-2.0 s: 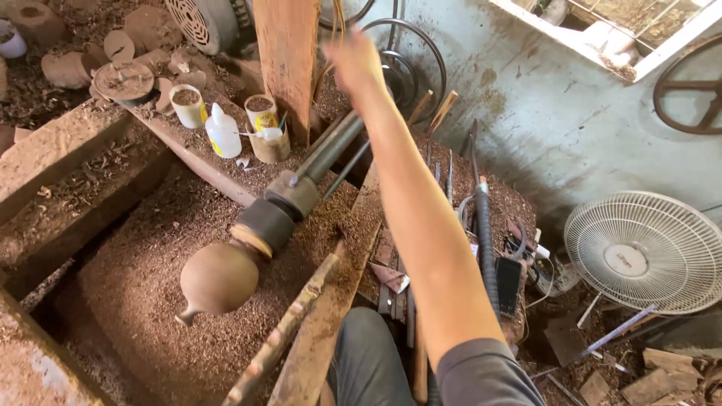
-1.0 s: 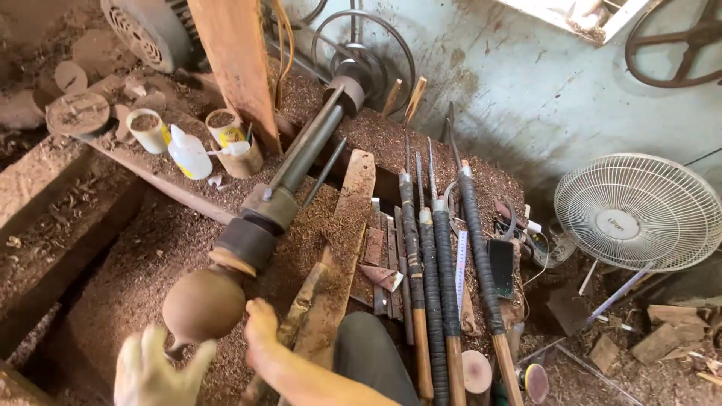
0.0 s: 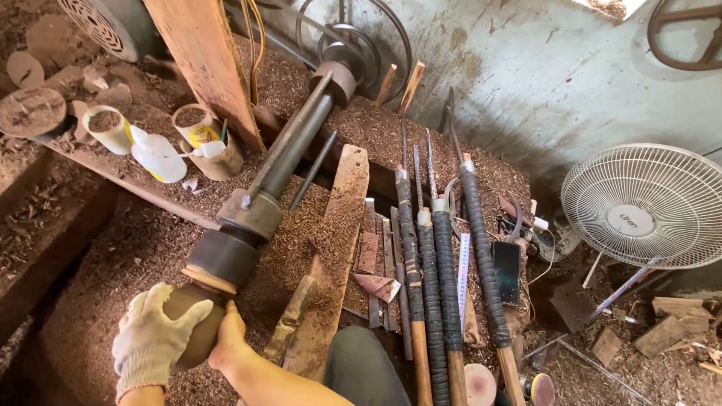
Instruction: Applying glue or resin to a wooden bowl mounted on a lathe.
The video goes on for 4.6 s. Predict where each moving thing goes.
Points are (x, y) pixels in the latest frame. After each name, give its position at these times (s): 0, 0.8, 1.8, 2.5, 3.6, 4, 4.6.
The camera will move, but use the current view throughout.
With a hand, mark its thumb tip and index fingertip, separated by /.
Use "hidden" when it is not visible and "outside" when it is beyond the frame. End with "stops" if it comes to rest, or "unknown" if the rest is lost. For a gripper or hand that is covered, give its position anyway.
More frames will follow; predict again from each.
unfinished round wooden vase: (190, 325) (195, 325) (244, 280) (240, 280) (229, 287) (230, 288) (233, 282)
left hand: (209, 306)/(165, 286) (211, 300)/(155, 294) (270, 262)/(237, 247) (252, 254)/(236, 241) (218, 267)/(207, 257) (197, 267)/(196, 266) (218, 357)/(207, 362)
right hand: (232, 301)/(203, 306) (241, 300)/(199, 308) (279, 263)/(257, 259) (287, 268)/(266, 268) (278, 306)/(278, 273) (253, 332)/(256, 277) (320, 285)/(306, 278)

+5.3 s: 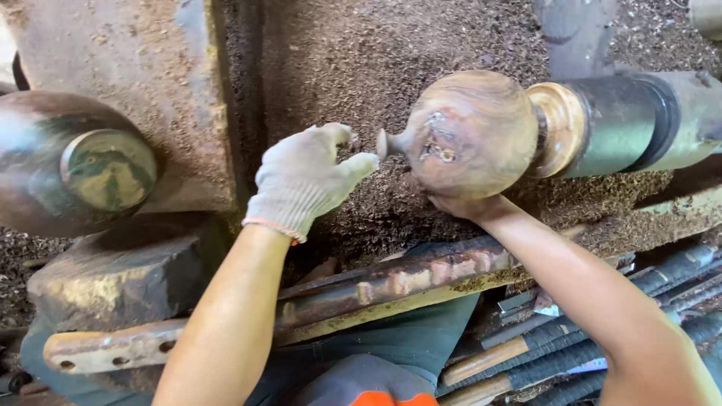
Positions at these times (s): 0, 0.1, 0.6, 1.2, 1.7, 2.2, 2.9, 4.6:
left hand: (377, 160)/(344, 137) (375, 157)/(342, 136) (355, 123)/(336, 119) (357, 116)/(343, 107) (360, 120)/(345, 112) (368, 131)/(353, 116) (371, 130)/(354, 115) (418, 200)/(415, 133)
right hand: (451, 157)/(423, 148) (457, 168)/(440, 161) (406, 153)/(402, 137) (408, 134)/(407, 116) (401, 141)/(394, 112) (413, 114)/(422, 95) (435, 114)/(463, 67) outside

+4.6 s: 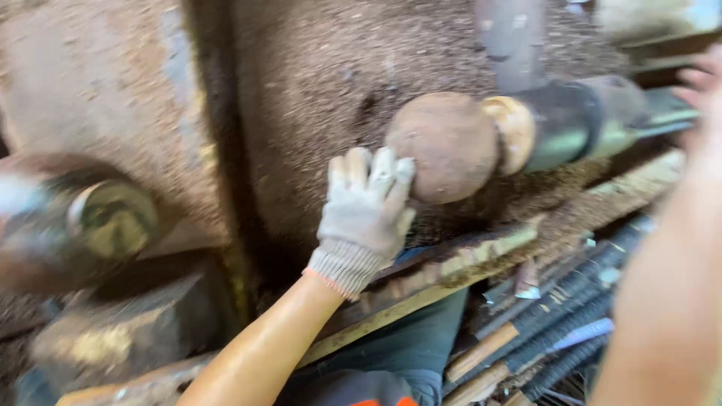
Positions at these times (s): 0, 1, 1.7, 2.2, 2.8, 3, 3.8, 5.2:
small glue bottle with long nozzle: hidden hidden (266, 207) (257, 158) (244, 153) (254, 138) (286, 137) (286, 148)
left hand: (411, 218)/(406, 162) (366, 164)/(348, 131) (302, 219)/(259, 158) (263, 176)/(180, 122) (237, 169)/(158, 108) (252, 162)/(179, 101) (282, 164)/(236, 111) (301, 171)/(260, 122)
right hand: (703, 58)/(701, 48) (602, 98)/(614, 82) (417, 218)/(427, 182) (334, 229)/(322, 199) (286, 196)/(278, 163) (306, 233)/(292, 207) (389, 170)/(386, 152) (406, 187)/(424, 131)

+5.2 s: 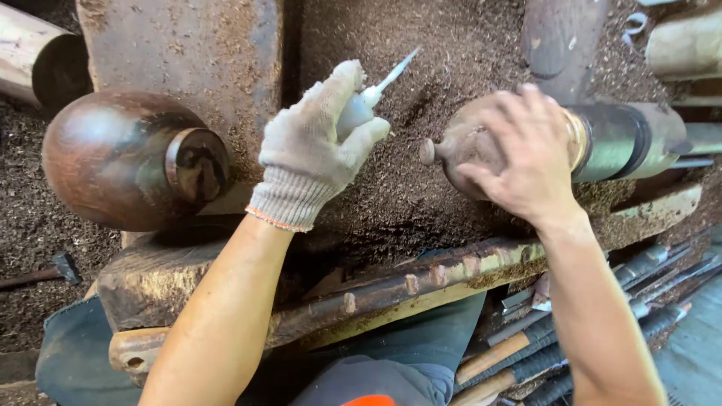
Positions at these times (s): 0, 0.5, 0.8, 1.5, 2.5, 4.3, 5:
unfinished round wooden vase: (491, 147) (482, 139) (493, 149) (496, 149) (563, 196) (512, 176) (512, 176)
small glue bottle with long nozzle: (355, 113) (350, 111) (401, 156) (452, 186) (469, 300) hidden (273, 370)
long chisel with black wrapped handle: (541, 359) (541, 359) (541, 359) (541, 359) (541, 359) outside (441, 384)
left hand: (385, 128)/(357, 74) (382, 124)/(353, 79) (417, 173)/(405, 105) (476, 202)/(470, 154) (459, 324)/(480, 260) (305, 312)/(300, 286) (297, 369)/(276, 353)
right hand: (463, 165)/(489, 113) (467, 138)/(475, 102) (556, 110)/(552, 98) (539, 123)/(531, 112) (577, 185)/(588, 168) outside (445, 375)/(450, 353)

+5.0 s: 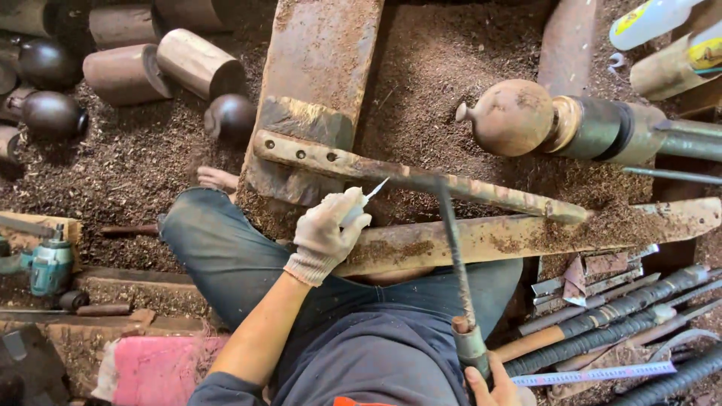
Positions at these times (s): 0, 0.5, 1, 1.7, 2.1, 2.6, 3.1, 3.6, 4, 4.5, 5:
small glue bottle with long nozzle: (353, 210) (360, 215) (361, 221) (363, 213) (363, 211) (149, 192) (206, 59) (374, 108) (385, 102) (390, 92) (356, 84)
dark polished wooden vase: (230, 118) (230, 118) (230, 118) (230, 118) (230, 118) (230, 118) (230, 118) (248, 192) (232, 195) (209, 175) (156, 81)
long chisel with black wrapped handle: (470, 347) (491, 346) (513, 346) (505, 337) (537, 340) hidden hidden hidden hidden hidden hidden
left hand: (367, 217)/(360, 191) (374, 220)/(365, 195) (377, 228)/(368, 201) (376, 221)/(370, 195) (376, 218)/(366, 190) (176, 192)/(146, 174) (215, 65)/(206, 42) (269, 169)/(264, 166) (262, 183)/(262, 186) (213, 174)/(204, 165) (163, 84)/(134, 59)

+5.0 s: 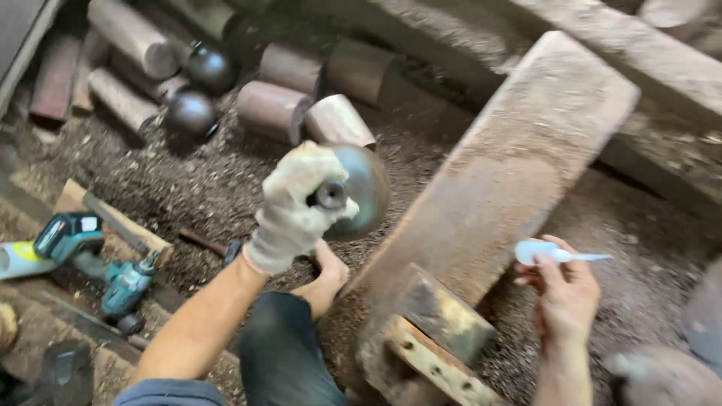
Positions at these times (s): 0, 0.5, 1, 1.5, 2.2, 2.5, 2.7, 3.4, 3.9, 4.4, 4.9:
small glue bottle with long nozzle: (538, 253) outside outside (658, 393) (681, 394) (680, 393) (667, 374) (661, 377) stops
dark polished wooden vase: (344, 192) (531, 159) (578, 190) (578, 190) (578, 190) (578, 190) (578, 190) (578, 190) (578, 190) hidden hidden
notched wooden tool rest bar: (457, 378) (457, 378) (457, 378) (457, 378) (460, 391) (462, 396) (451, 401) outside outside stops
left hand: (354, 207)/(340, 175) (558, 160)/(561, 138) outside outside/(669, 381) outside/(693, 377) outside/(693, 376) (682, 396)/(672, 361) (677, 398)/(668, 357) (673, 398)/(669, 359) stops
right hand: (543, 257)/(548, 239) outside/(577, 397) outside outside outside outside outside outside stops

